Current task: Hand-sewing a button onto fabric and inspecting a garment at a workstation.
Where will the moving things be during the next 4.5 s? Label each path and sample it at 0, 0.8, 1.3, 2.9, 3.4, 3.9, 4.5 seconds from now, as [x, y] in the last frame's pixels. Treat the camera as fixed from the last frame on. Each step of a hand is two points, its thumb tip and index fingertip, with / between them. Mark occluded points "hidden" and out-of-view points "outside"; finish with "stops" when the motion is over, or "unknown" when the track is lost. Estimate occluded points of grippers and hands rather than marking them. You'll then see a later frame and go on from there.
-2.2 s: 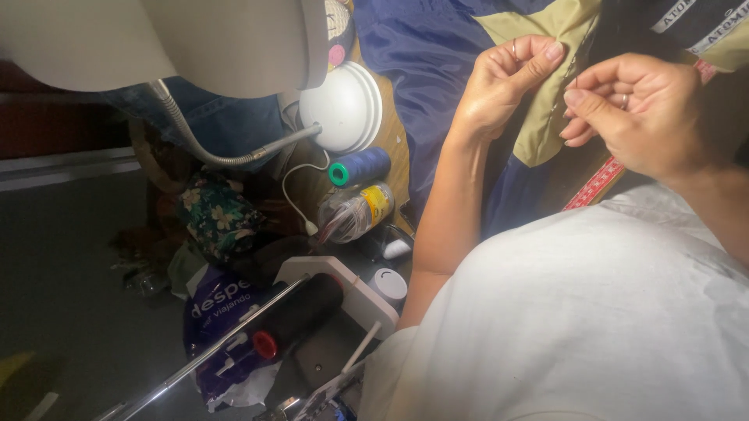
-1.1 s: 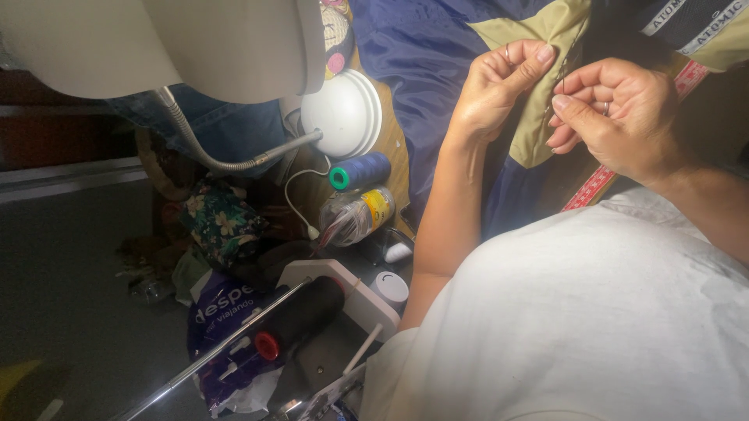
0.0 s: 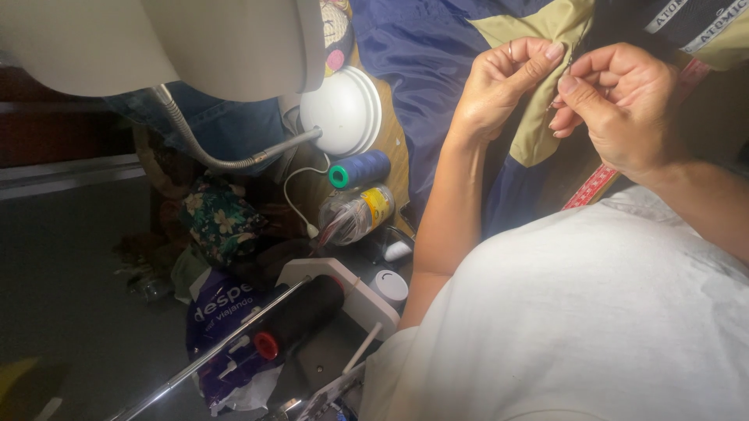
sewing needle with thread: [569, 68] [570, 74] [569, 73] [565, 36] hidden hidden [557, 86]
right hand: [559, 77]/[568, 76] [563, 90]/[568, 75] [562, 89]/[567, 80] [567, 31]/[581, 26] unknown

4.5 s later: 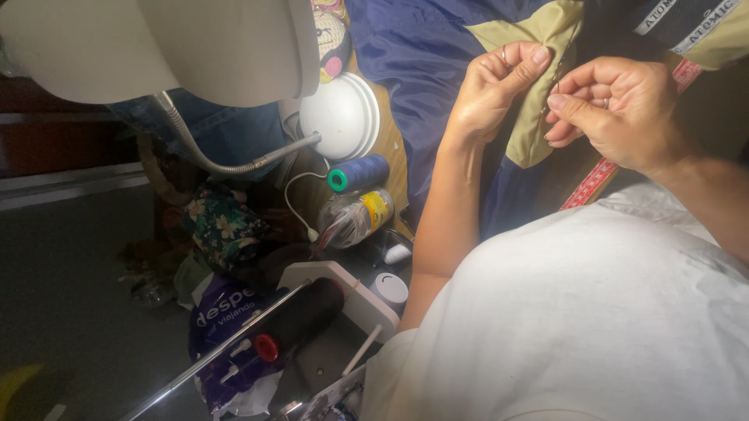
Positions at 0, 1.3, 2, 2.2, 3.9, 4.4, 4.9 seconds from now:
navy jacket with khaki trim: [445, 63] [445, 64] [449, 61] [446, 61] [478, 28] [467, 17] [405, 92]
left hand: [544, 56]/[545, 66] [543, 56]/[547, 65] [549, 59]/[553, 61] [545, 56]/[548, 61] [604, 74]/[614, 37] [524, 47]/[534, 54] [485, 56]/[498, 61]
right hand: [546, 99]/[553, 101] [534, 98]/[558, 81] [656, 1]/[670, 8] outside unknown

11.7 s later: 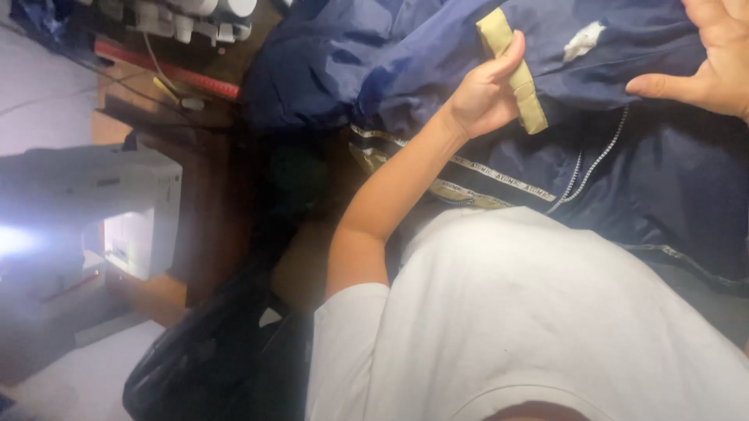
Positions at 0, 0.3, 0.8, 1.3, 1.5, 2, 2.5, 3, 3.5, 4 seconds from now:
navy jacket with khaki trim: [544, 99] [504, 25] [521, 20] [530, 24] [528, 18] [528, 26] [530, 23] [537, 14] [537, 26] [533, 25]
left hand: [523, 40]/[520, 59] [550, 51]/[541, 78] [577, 40]/[549, 81] [575, 54]/[530, 67] [574, 50]/[514, 66] [563, 42]/[536, 100] [569, 60]/[529, 109] [570, 40]/[543, 90] [564, 64]/[573, 71] [567, 37]/[524, 67]
right hand: [632, 83]/outside [581, 69]/[609, 54] [580, 67]/[576, 77] [577, 73]/[574, 85] [569, 76]/[575, 79] [580, 58]/[594, 45] [591, 42]/[591, 42] [607, 49]/[616, 38] [578, 70]/[599, 65] [573, 79]/[574, 89]

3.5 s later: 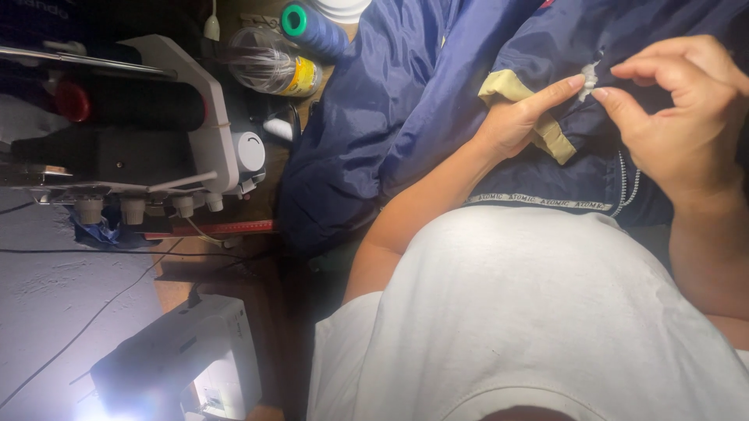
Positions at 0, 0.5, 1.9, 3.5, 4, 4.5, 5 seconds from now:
navy jacket with khaki trim: [529, 61] [529, 67] [536, 75] [548, 69] [539, 81] [543, 92] [551, 84]
left hand: [577, 82]/[588, 81] [573, 63]/[539, 103] [576, 105]/[553, 139] [598, 94]/[604, 98] [567, 95]/[576, 106] [526, 85]/[580, 106] [545, 94]/[594, 99]
right hand: [595, 80]/[619, 70] [595, 90]/[602, 99] [598, 98]/[596, 104] [615, 21]/[622, 13] [596, 115]/[619, 107] [599, 134]/[628, 99] [607, 110]/[637, 97]

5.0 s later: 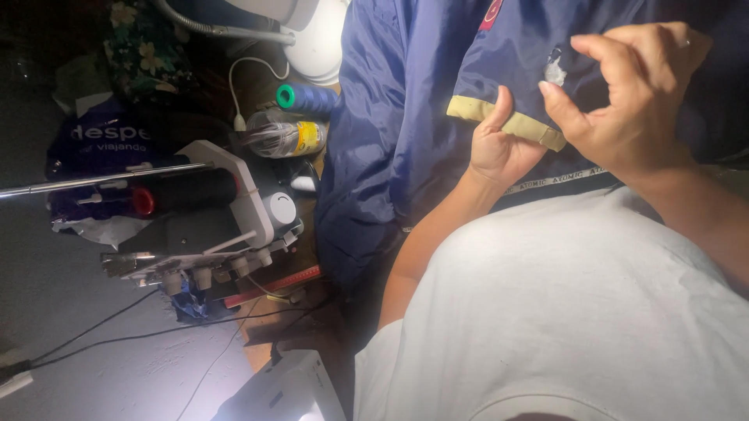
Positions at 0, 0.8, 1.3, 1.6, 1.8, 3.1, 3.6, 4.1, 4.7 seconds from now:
navy jacket with khaki trim: [503, 72] [596, 48] [608, 58] [595, 67] [582, 79] [530, 105] [514, 92] [512, 100] [530, 100]
left hand: [503, 82]/[546, 70] [591, 63]/[548, 67] [574, 52]/[570, 56] [565, 57]/[567, 67] [551, 65]/[555, 80] [511, 53]/[463, 62] [503, 20]/[507, 11] [506, 25]/[507, 21] [520, 55]/[494, 46]

